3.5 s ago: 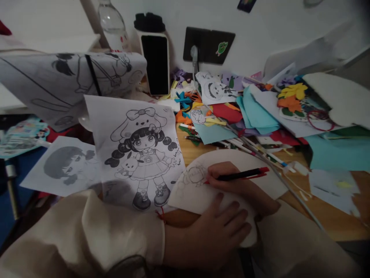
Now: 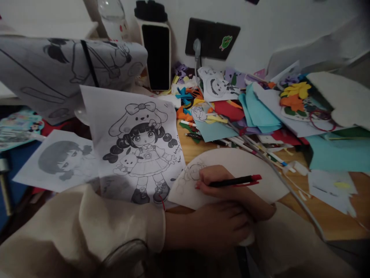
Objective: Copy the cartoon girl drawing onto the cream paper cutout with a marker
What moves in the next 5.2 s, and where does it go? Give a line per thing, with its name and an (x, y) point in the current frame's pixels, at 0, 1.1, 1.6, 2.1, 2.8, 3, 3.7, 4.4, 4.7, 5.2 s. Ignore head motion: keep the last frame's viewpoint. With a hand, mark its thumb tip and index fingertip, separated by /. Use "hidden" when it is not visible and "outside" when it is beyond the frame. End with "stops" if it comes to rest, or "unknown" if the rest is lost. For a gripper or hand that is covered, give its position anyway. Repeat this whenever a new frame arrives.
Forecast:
black and red marker pen: (232, 181) (241, 166) (240, 168) (240, 169) (241, 167) (241, 167) (240, 166) (242, 165) (235, 165) (242, 163)
left hand: (239, 246)/(249, 228) (240, 256)/(250, 249) (239, 257)/(250, 248) (238, 255)/(250, 247) (238, 255)/(250, 248) (239, 255)/(250, 247) (237, 255)/(249, 247) (239, 256)/(249, 247) (241, 256)/(250, 248) (242, 255)/(248, 248)
right hand: (198, 183)/(216, 187) (211, 169)/(222, 177) (210, 171)/(224, 177) (211, 171)/(225, 177) (211, 172)/(226, 175) (211, 172)/(227, 176) (213, 174)/(227, 178) (213, 174)/(226, 177) (202, 184)/(211, 182) (203, 168)/(213, 169)

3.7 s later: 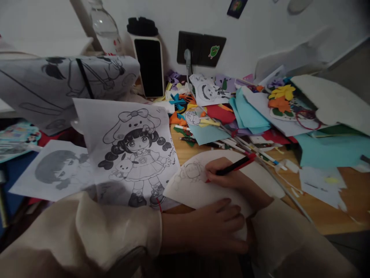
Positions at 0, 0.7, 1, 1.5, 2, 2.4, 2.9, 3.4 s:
black and red marker pen: (232, 167) (234, 165) (226, 166) (233, 164) (265, 162) (237, 161) stops
cream fan-shaped paper cutout: (221, 188) (221, 189) (222, 190) (225, 188) (222, 182) (219, 181) (216, 184) (214, 186)
left hand: (233, 255)/(245, 246) (234, 256)/(245, 246) (236, 255)/(245, 248) (237, 255)/(243, 247) (236, 255)/(247, 242) (237, 257)/(241, 244) (238, 270)/(238, 258) (229, 262)/(241, 250)
right hand: (207, 176)/(221, 179) (207, 176)/(219, 178) (196, 186)/(204, 184) (197, 171)/(206, 171) (221, 152)/(228, 156) (221, 147)/(213, 140) (220, 151)/(213, 148) (223, 149)/(214, 145)

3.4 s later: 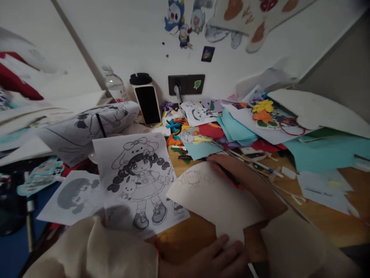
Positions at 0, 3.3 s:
cream fan-shaped paper cutout: (219, 201) (221, 193)

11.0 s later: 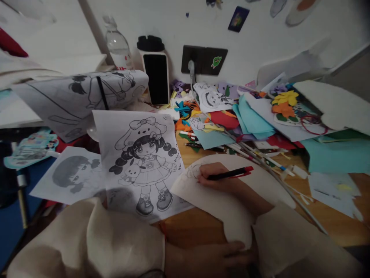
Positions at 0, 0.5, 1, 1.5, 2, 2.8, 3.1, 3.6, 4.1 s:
left hand: outside outside outside outside outside outside/(226, 276) outside/(209, 271) outside/(204, 276) outside/(211, 277)

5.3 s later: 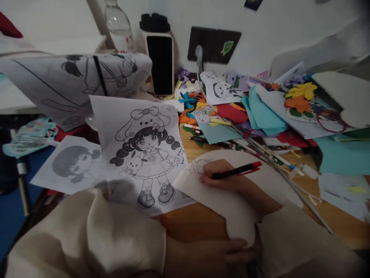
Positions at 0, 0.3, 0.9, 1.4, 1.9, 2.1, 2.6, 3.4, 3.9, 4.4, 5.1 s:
black and red marker pen: (234, 171) (232, 172) (235, 168) (234, 171) (236, 168) (245, 165) (242, 169) stops
left hand: (214, 277)/(208, 271) outside/(209, 276) (213, 271)/(211, 274) (213, 276)/(210, 274) (213, 276)/(212, 275) (216, 276)/(216, 276) (214, 274)/(215, 273) (216, 275)/(215, 272) (215, 272)/(215, 271) (217, 277)/(217, 275) (217, 275)/(216, 272)
right hand: (202, 179)/(219, 180) (203, 178)/(219, 179) (204, 176)/(218, 180) (203, 177)/(219, 181) (204, 175)/(218, 178) (210, 171)/(222, 174) (212, 171)/(227, 176) stops

